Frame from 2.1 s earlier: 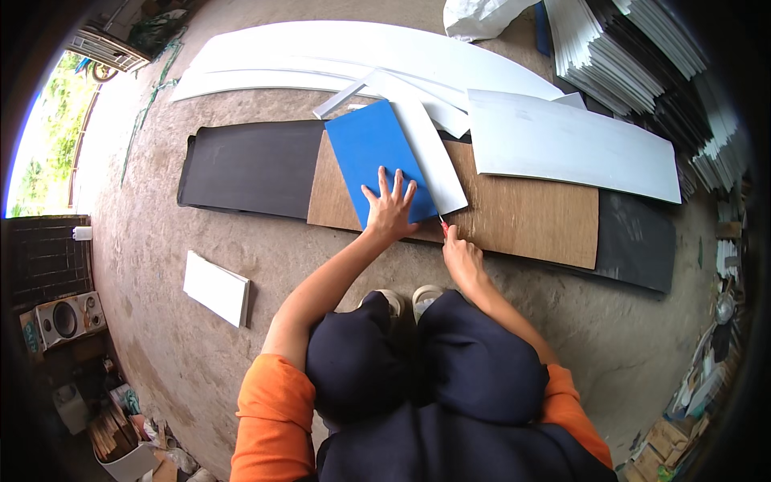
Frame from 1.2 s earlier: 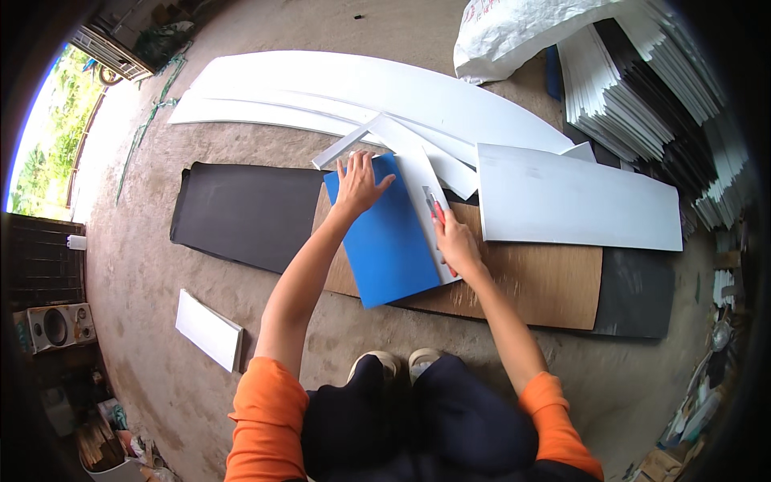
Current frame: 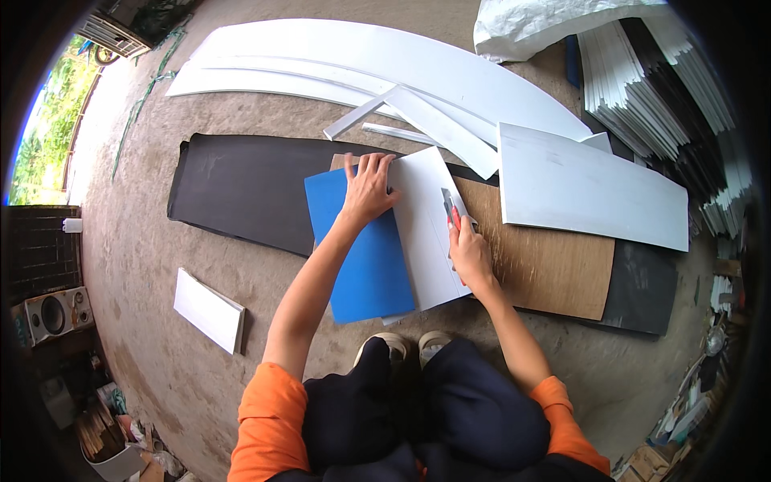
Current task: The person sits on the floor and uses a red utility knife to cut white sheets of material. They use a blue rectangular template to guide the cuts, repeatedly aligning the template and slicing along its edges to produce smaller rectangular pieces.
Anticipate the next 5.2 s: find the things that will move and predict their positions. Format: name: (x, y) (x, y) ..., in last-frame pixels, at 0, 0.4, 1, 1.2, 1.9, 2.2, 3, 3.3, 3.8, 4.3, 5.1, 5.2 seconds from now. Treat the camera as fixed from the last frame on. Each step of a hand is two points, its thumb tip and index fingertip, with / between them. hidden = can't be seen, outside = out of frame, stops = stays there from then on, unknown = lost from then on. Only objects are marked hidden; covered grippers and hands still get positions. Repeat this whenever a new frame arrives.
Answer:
red utility knife: (454, 217) (458, 212) (523, 148) (558, 137) (574, 153) (516, 211) (486, 218) (498, 198) (498, 186) (365, 233) (373, 239) (372, 237)
blue rectangular template: (360, 247) (361, 252) (373, 144) (391, 113) (473, 226) stops
small white rectangular sheet: (418, 235) (419, 235) (446, 131) (470, 81) (436, 175) (390, 239) (309, 215) (308, 220) (303, 228) (299, 234) stops
left hand: (398, 189)/(388, 155) (409, 179)/(385, 157) (442, 55)/(424, 47) (475, 35)/(462, 15) (475, 75)/(425, 54) (446, 212)/(416, 150) (352, 152)/(335, 128) (342, 154)/(323, 131) (326, 176)/(320, 159) (329, 180)/(328, 158) (324, 188)/(325, 160) (323, 188)/(324, 162)
right hand: (451, 227)/(459, 228) (454, 219)/(461, 224) (515, 152)/(514, 159) (553, 145)/(556, 140) (571, 176)/(557, 160) (520, 220)/(489, 191) (478, 242)/(501, 167) (494, 204)/(504, 160) (499, 233)/(512, 219) (370, 268)/(387, 267) (376, 274)/(395, 270) (375, 273)/(394, 270)

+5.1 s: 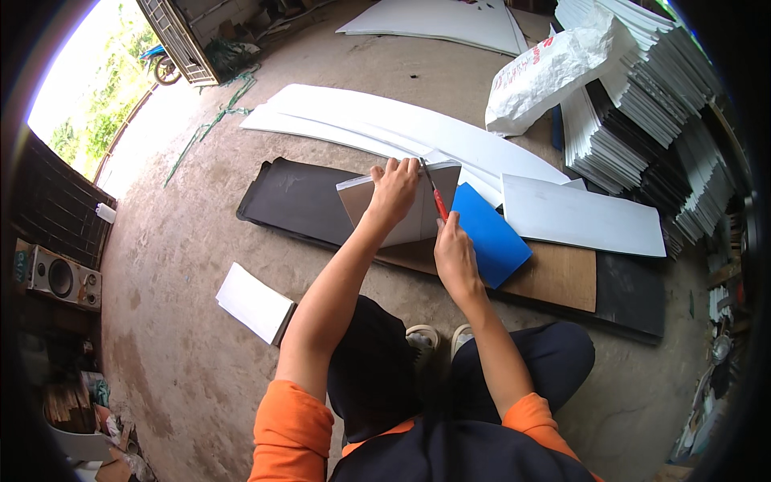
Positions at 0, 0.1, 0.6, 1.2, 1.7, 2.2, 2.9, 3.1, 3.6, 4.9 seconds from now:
red utility knife: (440, 202) (440, 201) (439, 202) (437, 201) (434, 198) (432, 202) (426, 196) (426, 192) (426, 198) (427, 249)
right hand: (441, 222)/(450, 225) (440, 221)/(449, 225) (441, 223)/(451, 224) (441, 223)/(450, 224) (443, 224)/(447, 218) (438, 221)/(443, 215) (433, 211)/(437, 209) (433, 209)/(436, 207) (430, 206)/(433, 210) (428, 261)/(433, 259)

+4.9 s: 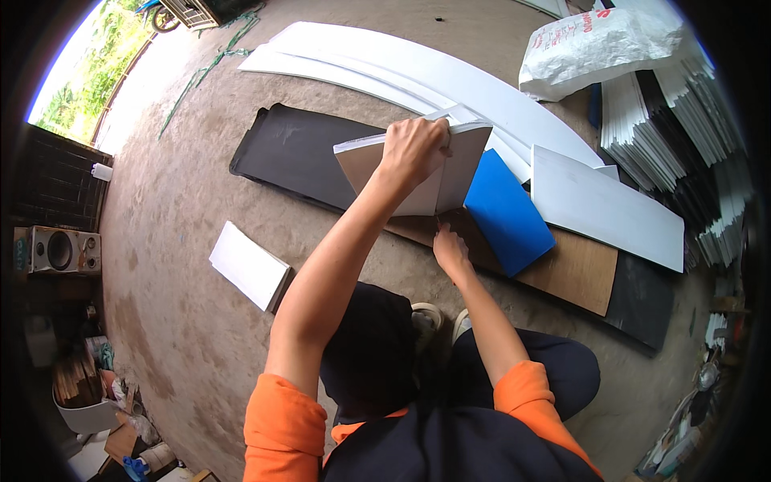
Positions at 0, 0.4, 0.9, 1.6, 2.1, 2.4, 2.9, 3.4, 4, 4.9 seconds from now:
red utility knife: (440, 223) (441, 237) (465, 220) (455, 212) (455, 227) (455, 227) (455, 227) (455, 227) (455, 227) (507, 253)
small white rectangular sheet: (395, 176) (391, 182) (363, 186) (366, 161) (356, 188) (272, 256) (244, 266) stops
left hand: (447, 151)/(435, 141) (440, 145)/(425, 134) (381, 127)/(365, 108) (324, 204)/(324, 191) (333, 247)/(327, 234) (284, 303)/(276, 295) (267, 300)/(253, 297) (320, 263)/(294, 249) (431, 253)/(418, 230) (416, 256)/(409, 240)
right hand: (439, 234)/(445, 232) (438, 242)/(446, 240) (461, 228)/(470, 222) (456, 226)/(461, 206) (395, 217)/(399, 207) (322, 263)/(325, 249) (289, 266)/(286, 249) (367, 240)/(361, 229) (507, 264)/(506, 253) (500, 266)/(500, 255)

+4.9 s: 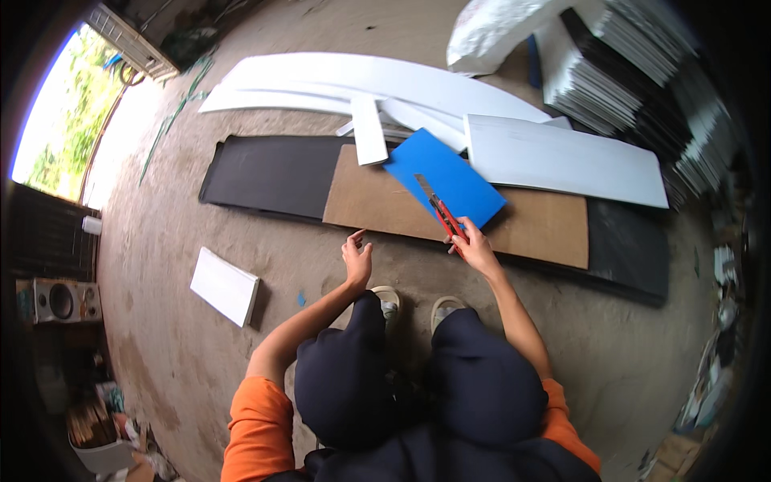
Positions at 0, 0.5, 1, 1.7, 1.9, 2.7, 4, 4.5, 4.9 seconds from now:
red utility knife: (445, 214) (569, 249) (540, 228) (541, 236) (541, 236) (541, 236) (541, 236) (541, 236) (540, 227)
blue rectangular template: (443, 182) (443, 182) (443, 182) (470, 177) (549, 172) (601, 151) (431, 180) (442, 189) (474, 176)
long white sheet: (569, 159) (569, 159) (569, 159) (569, 159) (569, 159) (518, 158) (495, 180) (506, 183) (533, 183)
left hand: (371, 243)/(362, 230) (428, 228)/(420, 211) (438, 221)/(418, 208) (432, 188)/(415, 177) (464, 176)/(451, 166) (393, 162)/(394, 152) (377, 202)/(371, 185) (393, 182)/(375, 171) (422, 171)/(408, 161)
right hand: (453, 236)/(452, 224) (561, 243)/(551, 255) (537, 246)/(542, 228) (517, 209)/(533, 200) (580, 229)/(597, 221) (622, 227)/(639, 217) (492, 205)/(506, 181) (515, 217)/(528, 200) (534, 242)/(557, 224)

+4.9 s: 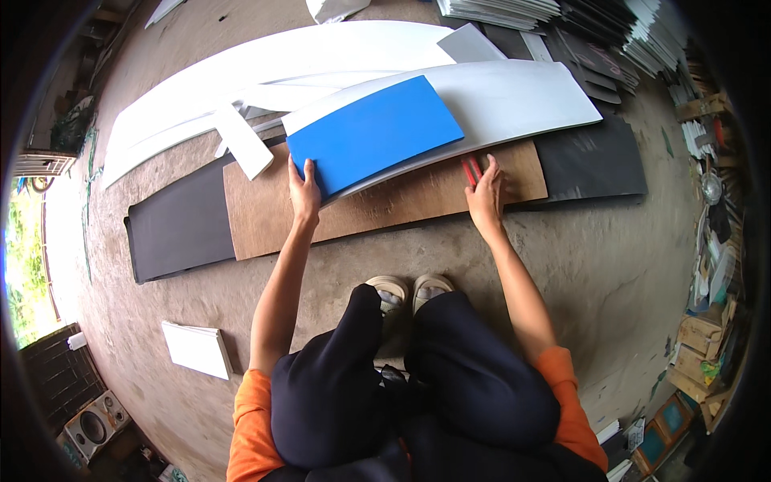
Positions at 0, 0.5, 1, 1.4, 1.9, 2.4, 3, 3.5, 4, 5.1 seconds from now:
red utility knife: (471, 171) (546, 178) (474, 157) stops
blue rectangular template: (375, 134) (358, 171) (359, 193) (360, 190) (361, 194) (363, 195) stops
long white sheet: (448, 117) (448, 147) (450, 160) stops
left hand: (309, 160)/(293, 153) (292, 186)/(276, 172) (292, 211)/(286, 195) (302, 213)/(292, 190) (305, 216)/(292, 194) (306, 212)/(285, 191) (378, 243)/(363, 182) (396, 234)/(392, 175) (418, 231)/(410, 174) (330, 198)/(293, 183)
right hand: (472, 184)/(493, 156) (526, 197)/(551, 174) (443, 175)/(456, 143) (434, 178)/(450, 144) (435, 183)/(450, 146) (434, 182)/(446, 145) (429, 177)/(440, 151) (430, 179)/(441, 149) (428, 181)/(445, 148) (445, 181)/(452, 147)

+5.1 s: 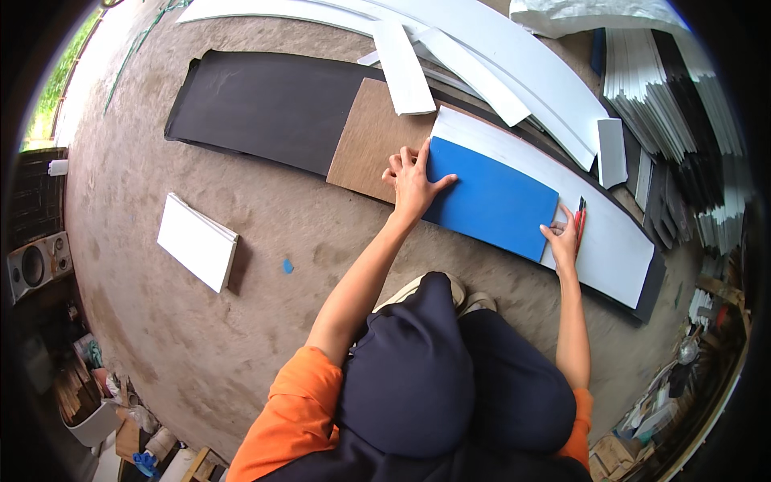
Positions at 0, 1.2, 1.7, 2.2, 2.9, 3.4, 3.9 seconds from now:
red utility knife: (579, 224) (577, 222) (566, 195) (555, 210) (559, 210) (554, 207) (554, 203)
left hand: (453, 181)/(425, 143) (526, 223)/(540, 202) (539, 187)/(548, 170) (544, 194)/(544, 184) (544, 192)/(545, 184) unknown
right hand: (540, 228)/(560, 205) (565, 231)/(584, 223) (555, 206)/(561, 205) (545, 222)/(553, 218) (552, 221)/(558, 215) (543, 221)/(554, 213) (544, 219)/(554, 209)

